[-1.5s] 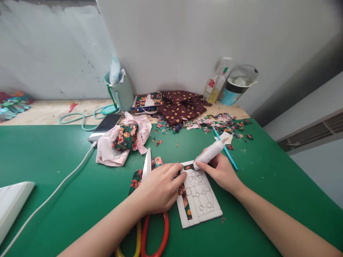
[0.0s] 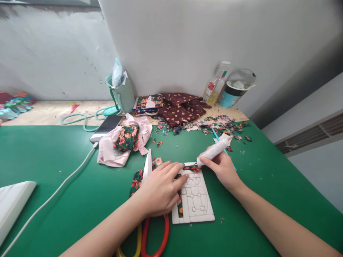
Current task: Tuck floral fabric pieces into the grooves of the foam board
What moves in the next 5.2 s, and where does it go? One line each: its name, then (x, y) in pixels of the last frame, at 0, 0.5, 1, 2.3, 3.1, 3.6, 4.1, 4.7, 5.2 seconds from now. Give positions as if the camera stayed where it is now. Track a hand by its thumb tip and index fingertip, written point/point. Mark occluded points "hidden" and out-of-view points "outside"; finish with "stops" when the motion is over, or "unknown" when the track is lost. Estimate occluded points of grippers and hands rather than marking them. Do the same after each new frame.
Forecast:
white-wrapped craft knife: (214, 151) (209, 154) (208, 154) (219, 156) (214, 176) (212, 177) (211, 176) (221, 166) (217, 159)
white grooved foam board: (192, 193) (188, 187) stops
left hand: (177, 190)/(187, 177) (175, 186)/(185, 174) (175, 187)/(185, 174) (175, 178)/(184, 169) (184, 179)/(186, 181) (183, 179)/(185, 184) (182, 179)/(183, 184) (182, 178)/(184, 163) (185, 189)/(188, 171)
right hand: (201, 157)/(206, 152) (196, 161)/(200, 156) (195, 161)/(199, 156) (207, 158)/(209, 154) (199, 180)/(192, 174) (196, 184)/(190, 176) (196, 185)/(190, 177) (202, 170)/(201, 165) (202, 164)/(203, 160)

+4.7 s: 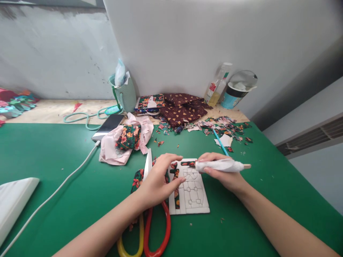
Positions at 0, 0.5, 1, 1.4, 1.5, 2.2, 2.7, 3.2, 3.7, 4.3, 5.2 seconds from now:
white-wrapped craft knife: (221, 166) (218, 159) (215, 160) (216, 160) (216, 160) (215, 160) (215, 159) (215, 160) (215, 160) (218, 155) (218, 156)
left hand: (183, 177)/(185, 163) (186, 188)/(189, 171) (186, 188)/(189, 171) (185, 187)/(189, 171) (186, 187)/(189, 171) (186, 187)/(189, 171) (186, 187)/(189, 171) (186, 187)/(189, 171) (186, 186)/(190, 171) (180, 191)/(190, 172) (159, 208)/(185, 174)
right hand: (203, 170)/(202, 165) (203, 164)/(204, 160) (202, 165)/(202, 161) (202, 165)/(202, 161) (202, 166)/(201, 161) (203, 167)/(201, 162) (203, 166)/(201, 161) (203, 167)/(202, 162) (203, 166)/(202, 161) (205, 161)/(206, 157) (205, 162)/(206, 158)

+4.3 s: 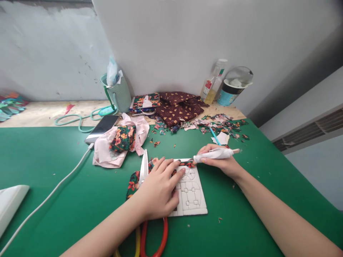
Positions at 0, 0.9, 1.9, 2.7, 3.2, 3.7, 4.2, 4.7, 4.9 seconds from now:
white-wrapped craft knife: (215, 154) (214, 155) (211, 160) stops
red and yellow handled scissors: (143, 213) (136, 211) stops
left hand: (177, 192)/(186, 172) (155, 210)/(182, 174) (171, 198)/(186, 173) unknown
right hand: (201, 161)/(203, 157) (201, 161)/(203, 158) (198, 168)/(198, 162) stops

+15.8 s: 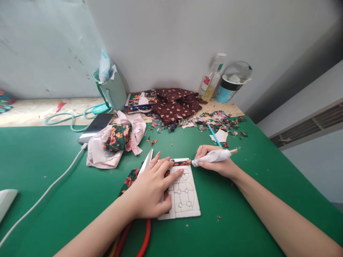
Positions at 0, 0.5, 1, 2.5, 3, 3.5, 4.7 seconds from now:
white-wrapped craft knife: (213, 156) (212, 157) (212, 158) (212, 157) (213, 154) (212, 156) (213, 149)
right hand: (199, 164)/(202, 161) (198, 164)/(202, 161) (197, 164)/(200, 162) (198, 164)/(201, 161) (198, 160)/(201, 157) (197, 161)/(200, 159) (198, 153)/(200, 151)

